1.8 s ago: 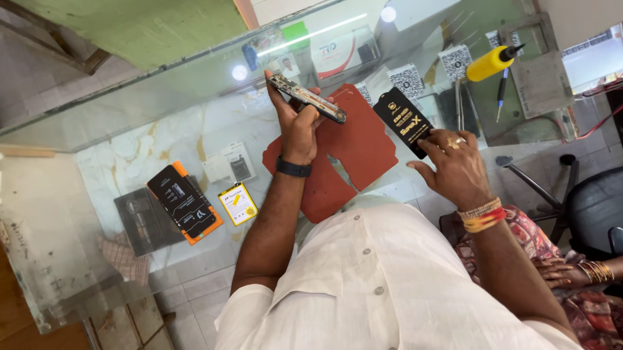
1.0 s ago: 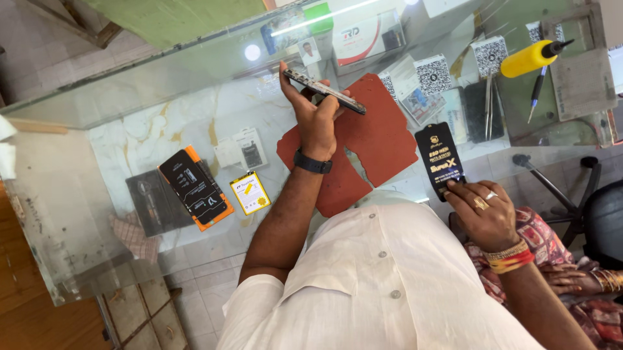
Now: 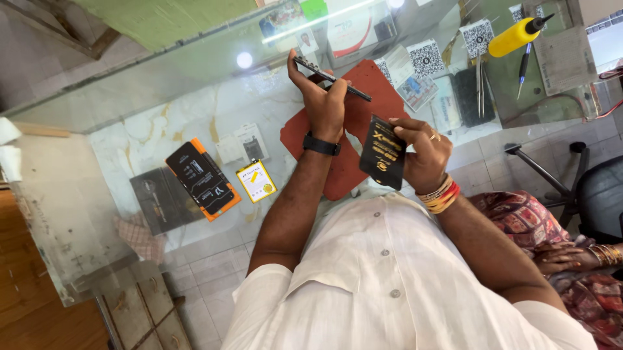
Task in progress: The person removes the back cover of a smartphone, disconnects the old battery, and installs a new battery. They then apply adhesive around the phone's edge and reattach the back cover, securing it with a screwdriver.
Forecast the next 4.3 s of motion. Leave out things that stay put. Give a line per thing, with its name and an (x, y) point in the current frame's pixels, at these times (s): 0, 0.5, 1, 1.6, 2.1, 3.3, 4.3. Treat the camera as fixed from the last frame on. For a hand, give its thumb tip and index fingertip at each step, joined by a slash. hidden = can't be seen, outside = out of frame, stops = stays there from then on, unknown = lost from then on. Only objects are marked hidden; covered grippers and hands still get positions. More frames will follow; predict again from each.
opened smartphone: (332, 79) (335, 82) (339, 86) (340, 86) (343, 86) (341, 84) (354, 77)
black card with gold lettering: (385, 152) (353, 150) (346, 143) (346, 142) (347, 141) (350, 133) (360, 128)
left hand: (340, 82)/(293, 51) (337, 88)/(298, 52) (342, 90)/(307, 57) (345, 89)/(307, 55) (344, 91)/(308, 56) (343, 92)/(307, 54) (372, 102)/(333, 45)
right hand: (385, 134)/(400, 130) (381, 135)/(376, 127) (376, 133)/(370, 123) (377, 133)/(369, 123) (374, 132)/(370, 123) (384, 121)/(376, 111) (396, 117)/(382, 108)

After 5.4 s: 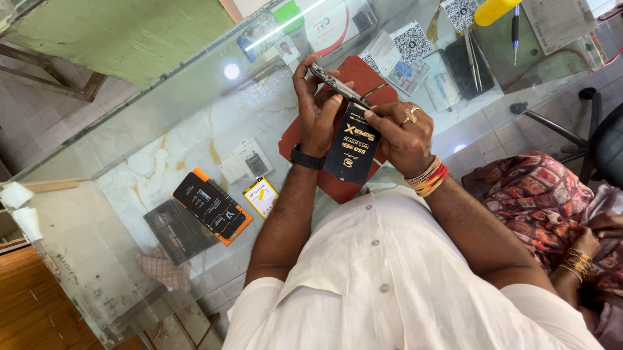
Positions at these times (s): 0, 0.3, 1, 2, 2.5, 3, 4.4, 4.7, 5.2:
opened smartphone: (339, 86) (337, 87) (336, 92) (337, 96) (336, 95) (338, 90) (339, 106) stops
black card with gold lettering: (353, 143) (352, 144) (351, 145) (352, 146) (357, 134) (363, 137) (390, 183) (375, 167) (372, 161)
left hand: (336, 99)/(311, 57) (336, 101)/(312, 57) (334, 101)/(309, 63) (331, 97)/(308, 70) (330, 98)/(309, 69) (334, 85)/(312, 65) (329, 125)/(304, 74) (332, 115)/(301, 79) (335, 105)/(304, 80)
right hand: (377, 117)/(367, 114) (371, 122)/(365, 117) (368, 128)/(365, 119) (367, 134)/(367, 121) (380, 117)/(369, 111) (375, 115)/(371, 109) (386, 163)/(391, 152) (380, 152)/(382, 140) (380, 148)/(381, 132)

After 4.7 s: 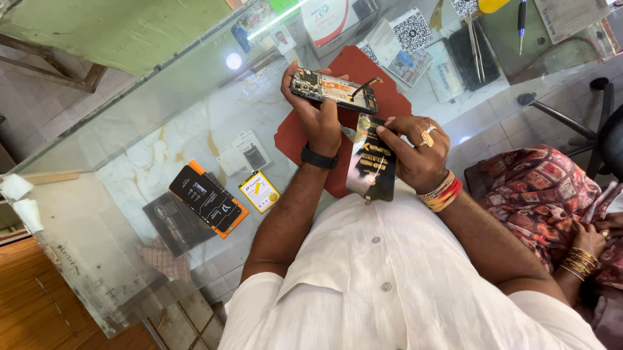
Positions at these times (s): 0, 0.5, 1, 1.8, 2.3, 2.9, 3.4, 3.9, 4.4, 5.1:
black card with gold lettering: (373, 157) (364, 153) (354, 149) (350, 138) (365, 101) (339, 145) (351, 161) (358, 172) (413, 90) (392, 88)
metal tweezers: (476, 52) (476, 52) (476, 52) (476, 52) (476, 52) (476, 52) (476, 52) (476, 52) (476, 52) (459, 30)
left hand: (329, 102)/(295, 63) (332, 91)/(299, 64) (333, 88)/(301, 62) (335, 82)/(306, 59) (336, 79)/(308, 54) (337, 102)/(306, 60) (339, 115)/(297, 74) (332, 119)/(292, 75) (321, 107)/(291, 59) (319, 111)/(289, 54)
right hand: (377, 142)/(380, 129) (378, 137)/(379, 120) (386, 130)/(374, 116) (387, 118)/(372, 104) (392, 89)/(383, 85) (371, 127)/(364, 112) (375, 136)/(371, 128) (371, 150)/(373, 140) (409, 114)/(421, 96) (450, 52)/(457, 51)

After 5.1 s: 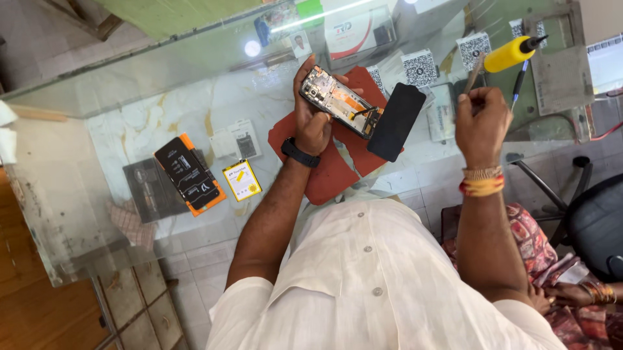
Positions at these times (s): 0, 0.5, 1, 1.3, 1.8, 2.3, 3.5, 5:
opened smartphone: (341, 101) (342, 108) (349, 111) (353, 114) (357, 117) (355, 112) (361, 115) (356, 119)
metal tweezers: (473, 78) (395, 116) (400, 114) (400, 114) (402, 117) (402, 118) (408, 115) (402, 124)
left hand: (326, 117)/(312, 56) (326, 123)/(323, 61) (336, 127)/(333, 61) (342, 130)/(338, 61) (363, 138)/(341, 65) (365, 125)/(345, 65) (363, 127)/(340, 59) (370, 132)/(347, 73)
right hand: (461, 96)/(467, 96) (381, 120)/(381, 114) (388, 117)/(389, 111) (391, 118)/(393, 112) (394, 120)/(395, 114) (397, 119)/(399, 112) (406, 114)/(406, 108) (395, 128)/(398, 121)

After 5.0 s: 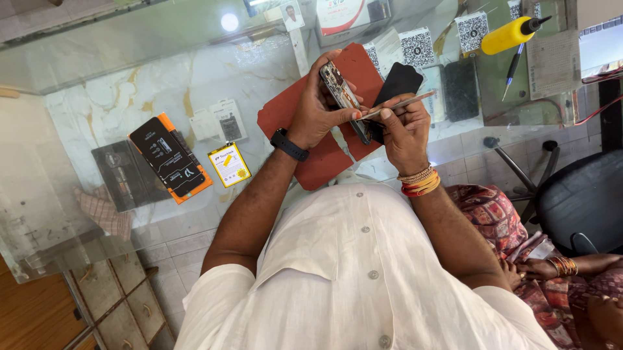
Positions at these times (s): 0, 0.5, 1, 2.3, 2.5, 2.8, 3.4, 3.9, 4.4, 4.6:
opened smartphone: (346, 101) (347, 100) (354, 95) (349, 82) (349, 84) (346, 86) (341, 86) (334, 86) (321, 67) (321, 64)
metal tweezers: (397, 106) (396, 106) (402, 97) (409, 80) (410, 81) (405, 80) (401, 79) (400, 85) (459, 57) (462, 57)
left hand: (359, 115)/(336, 51) (361, 114)/(338, 52) (371, 102)/(335, 40) (359, 103)/(320, 39) (360, 104)/(319, 42) (363, 109)/(308, 48) (355, 106)/(300, 53) (346, 103)/(291, 50) (330, 79)/(276, 30) (330, 77)/(279, 29)
right hand: (385, 111)/(388, 103) (386, 110)/(388, 104) (394, 99)/(394, 95) (378, 86)/(374, 87) (378, 86)/(376, 85) (373, 88)/(371, 87) (368, 88)/(366, 87) (368, 88)/(365, 87) (457, 77)/(468, 78) (456, 80)/(475, 76)

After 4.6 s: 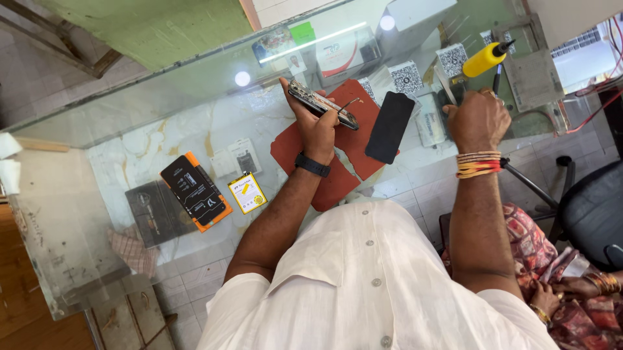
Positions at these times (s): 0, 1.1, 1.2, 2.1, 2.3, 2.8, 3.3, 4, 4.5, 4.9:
opened smartphone: (322, 105) (329, 109) (329, 109) (327, 114) (327, 114) (331, 111) (341, 110) (356, 114) (355, 112) (355, 107)
black card with gold lettering: (389, 127) (361, 181) (373, 167) (353, 150) (350, 147) (352, 140) (351, 146) (354, 126) (346, 134) (331, 132)
metal tweezers: (447, 87) (456, 96) stops
left hand: (331, 115)/(284, 80) (336, 117)/(289, 81) (335, 118)/(289, 81) (335, 127)/(289, 87) (335, 129)/(290, 85) (342, 129)/(294, 83) (366, 130)/(312, 85) (375, 135)/(333, 89) (379, 135)/(332, 90) (381, 133)/(342, 90)
right hand: (447, 107)/(464, 103) (370, 197)/(364, 187) (374, 176)/(378, 171) (363, 160)/(361, 151) (360, 156)/(359, 146) (364, 145)/(371, 141) (363, 156)/(369, 134) (367, 134)/(372, 128) (377, 143)/(375, 126) (371, 131)/(368, 118)

